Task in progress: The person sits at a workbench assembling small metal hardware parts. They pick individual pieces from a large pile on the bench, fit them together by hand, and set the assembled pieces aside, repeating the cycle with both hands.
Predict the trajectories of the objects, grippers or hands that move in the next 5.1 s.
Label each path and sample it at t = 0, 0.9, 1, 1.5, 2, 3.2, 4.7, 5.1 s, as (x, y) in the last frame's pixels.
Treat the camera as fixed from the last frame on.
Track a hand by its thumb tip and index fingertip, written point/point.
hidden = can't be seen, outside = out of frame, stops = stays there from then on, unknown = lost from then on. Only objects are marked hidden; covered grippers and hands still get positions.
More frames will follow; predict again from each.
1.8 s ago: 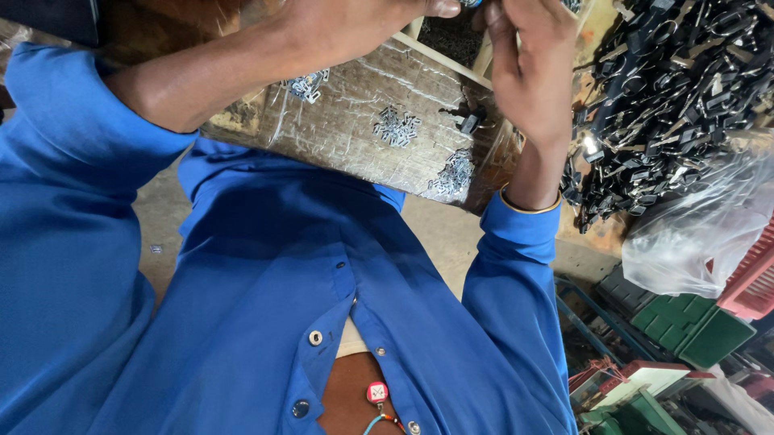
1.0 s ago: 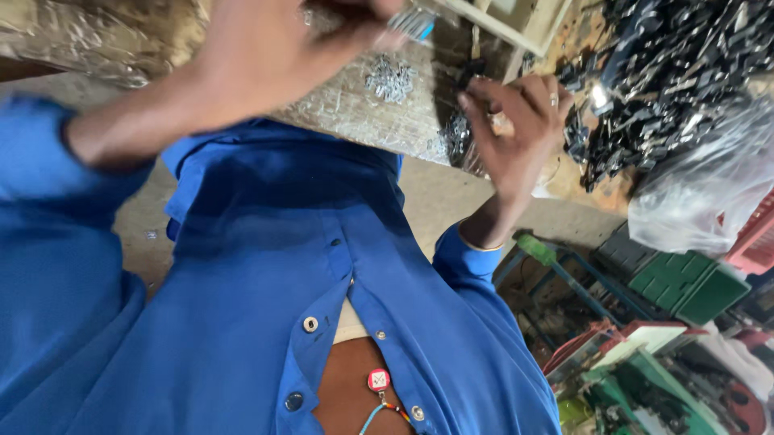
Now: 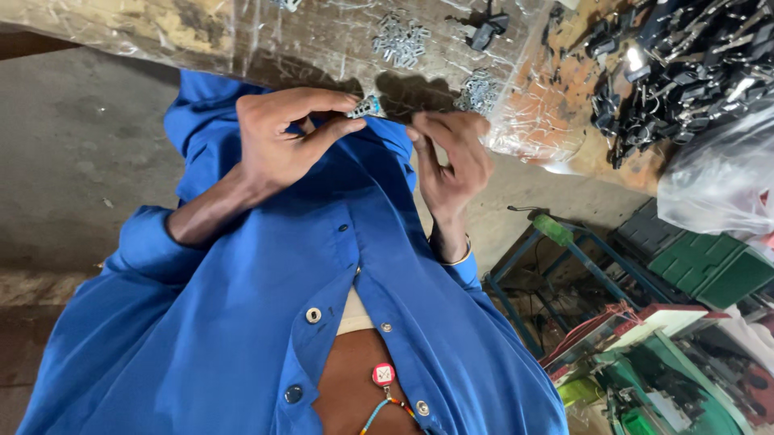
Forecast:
right hand: (408, 129)/(421, 124) (385, 127)/(391, 121) (389, 126)/(395, 122) (381, 114)/(397, 99) (404, 132)/(430, 104) (378, 120)/(393, 100) (371, 105)/(387, 84) (420, 115)/(427, 103)

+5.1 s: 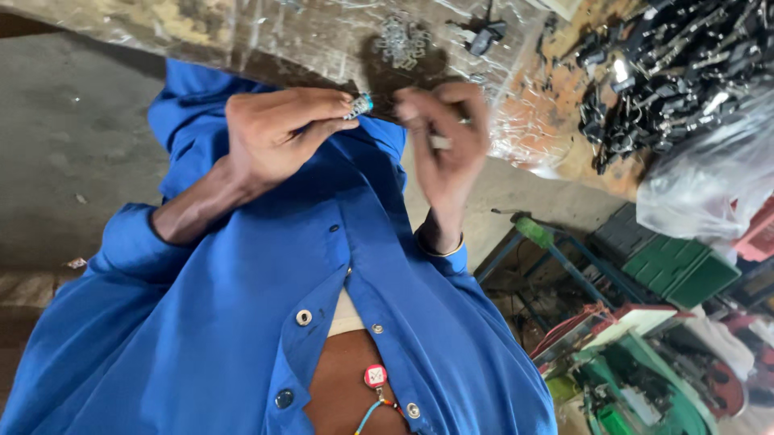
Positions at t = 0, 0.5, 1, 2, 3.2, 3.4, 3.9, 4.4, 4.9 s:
metal lock cylinder with blue tip: (359, 108) (350, 103) (350, 103) (356, 98) (306, 62) (312, 61) (275, 47) (279, 49) (282, 51)
left hand: (346, 116)/(343, 102) (339, 116)/(331, 96) (340, 116)/(332, 96) (347, 116)/(340, 96) (301, 79)/(286, 58) (299, 82)/(289, 62) (263, 62)/(255, 46) (269, 68)/(256, 48) (275, 69)/(261, 50)
right hand: (405, 110)/(413, 98) (393, 141)/(422, 113) (397, 141)/(434, 108) (366, 115)/(381, 109) (329, 80)/(328, 70) (319, 77)/(332, 57) (294, 61)/(303, 9) (305, 95)/(318, 28) (316, 98)/(316, 92)

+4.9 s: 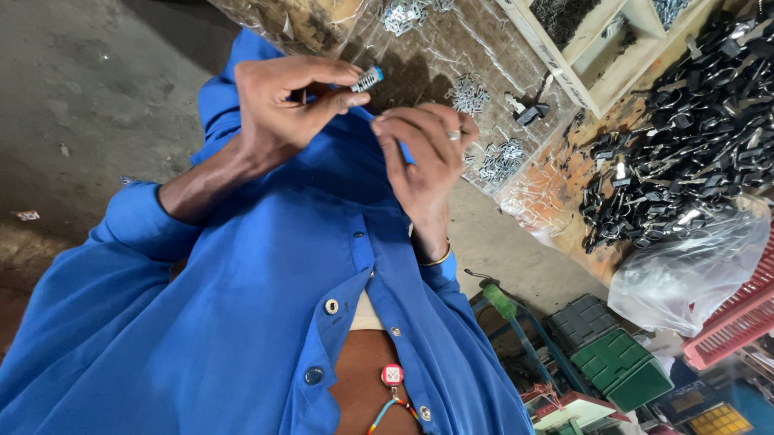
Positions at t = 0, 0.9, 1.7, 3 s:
metal lock cylinder with blue tip: (368, 80) (377, 90) hidden (399, 138)
black-headed key set: (528, 111) (528, 111) (528, 111) (430, 150)
left hand: (356, 92)/(352, 73) (366, 103)/(360, 83) (399, 153)/(417, 142) (391, 142)/(395, 127)
right hand: (381, 125)/(385, 121) (411, 87)/(418, 77) (415, 155)/(435, 137) (409, 151)/(425, 137)

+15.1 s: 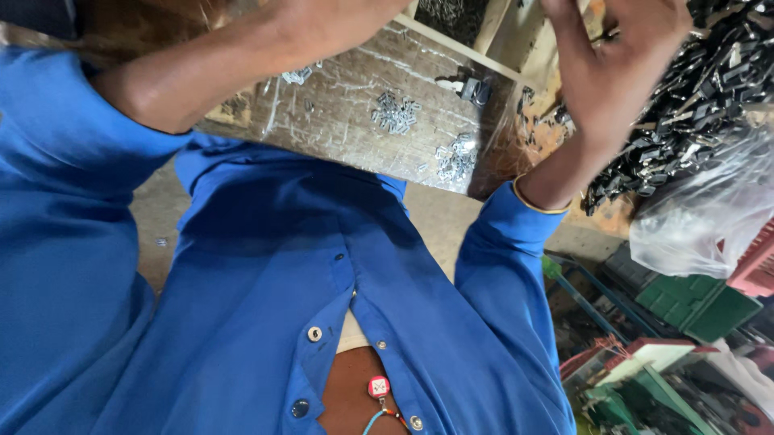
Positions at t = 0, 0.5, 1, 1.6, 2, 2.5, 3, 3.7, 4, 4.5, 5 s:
metal lock cylinder with blue tip: hidden hidden (368, 91) (366, 163) (351, 158) (338, 150) (335, 149) (294, 136) (308, 140) (341, 154) (267, 130)
right hand: outside/(580, 5) (447, 146)/(473, 152) (395, 191)/(400, 190) (380, 171)/(390, 161) (366, 171)/(369, 151) (356, 178)/(378, 148) (358, 172)/(359, 165) (312, 167)/(315, 135) (333, 170)/(332, 166) (352, 164)/(366, 152) (298, 140)/(294, 104)

